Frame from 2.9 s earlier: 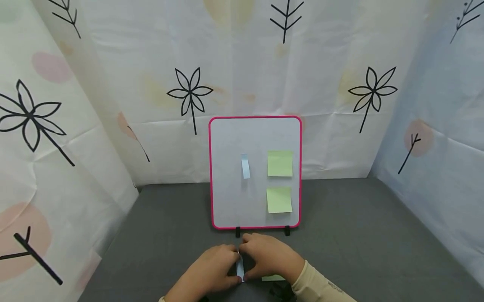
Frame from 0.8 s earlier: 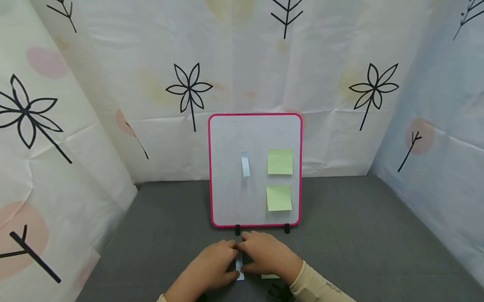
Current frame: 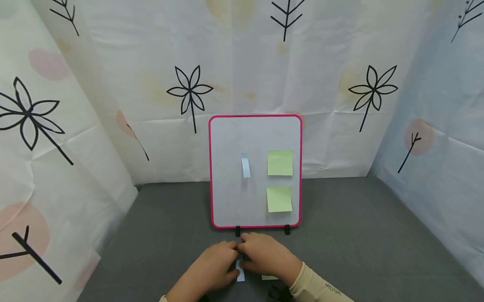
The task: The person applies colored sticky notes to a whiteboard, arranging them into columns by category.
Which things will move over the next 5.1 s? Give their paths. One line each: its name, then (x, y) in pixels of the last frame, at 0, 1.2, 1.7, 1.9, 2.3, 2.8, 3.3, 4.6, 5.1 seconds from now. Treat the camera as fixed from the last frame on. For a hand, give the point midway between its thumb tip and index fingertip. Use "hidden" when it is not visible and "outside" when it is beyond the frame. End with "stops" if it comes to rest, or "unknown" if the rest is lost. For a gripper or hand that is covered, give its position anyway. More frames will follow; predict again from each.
light blue sticky note strip: (239, 264) (241, 263) (242, 258) (242, 257) (242, 255) (239, 253) (238, 252) (245, 251) (244, 251)
narrow light blue sticky note pad: (240, 274) (240, 274) (240, 274) (240, 274) (240, 274) (240, 274) (240, 274) (251, 273) (250, 277)
left hand: (237, 271) (236, 271) (237, 268) (237, 268) (236, 268) (236, 265) (235, 265) (239, 282) (242, 288)
right hand: (241, 265) (242, 262) (244, 268) (244, 266) (245, 264) (243, 260) (243, 259) (249, 252) (248, 252)

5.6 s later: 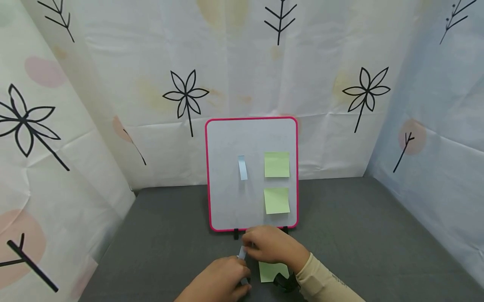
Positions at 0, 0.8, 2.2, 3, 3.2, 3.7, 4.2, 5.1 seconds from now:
light blue sticky note strip: (242, 253) (244, 253) (245, 251) (245, 250) (245, 250) (247, 247) (247, 245) (249, 243)
narrow light blue sticky note pad: (244, 281) hidden (242, 252) stops
left hand: (243, 291) (240, 293) (234, 283) stops
right hand: (248, 253) (251, 252) (251, 251) (251, 251) (252, 250) (252, 246) (253, 241) (256, 237)

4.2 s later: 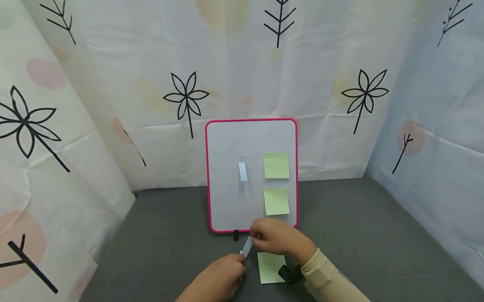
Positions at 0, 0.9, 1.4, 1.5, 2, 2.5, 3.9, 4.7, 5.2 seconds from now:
light blue sticky note strip: (247, 246) (249, 244) (249, 243) (249, 242) (253, 228) (251, 219) (249, 196) stops
right hand: (253, 242) (256, 238) (257, 237) (257, 236) (261, 228) (258, 223) (256, 201) (254, 195) (252, 199)

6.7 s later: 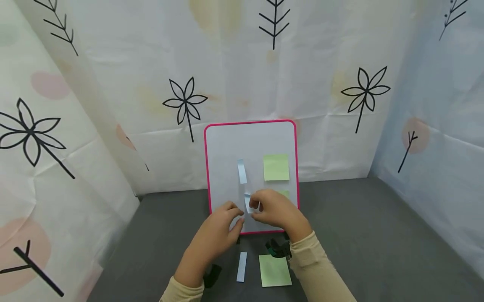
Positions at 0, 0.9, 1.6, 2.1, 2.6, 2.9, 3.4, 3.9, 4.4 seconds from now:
left hand: (242, 222) (244, 209) stops
right hand: (251, 214) (253, 214) (248, 204) (247, 204) (248, 205) stops

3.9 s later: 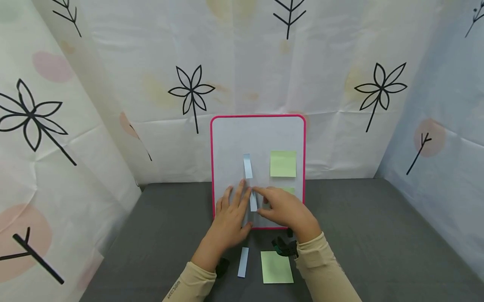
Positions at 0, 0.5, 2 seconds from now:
right hand: (255, 203) (256, 203) (271, 190)

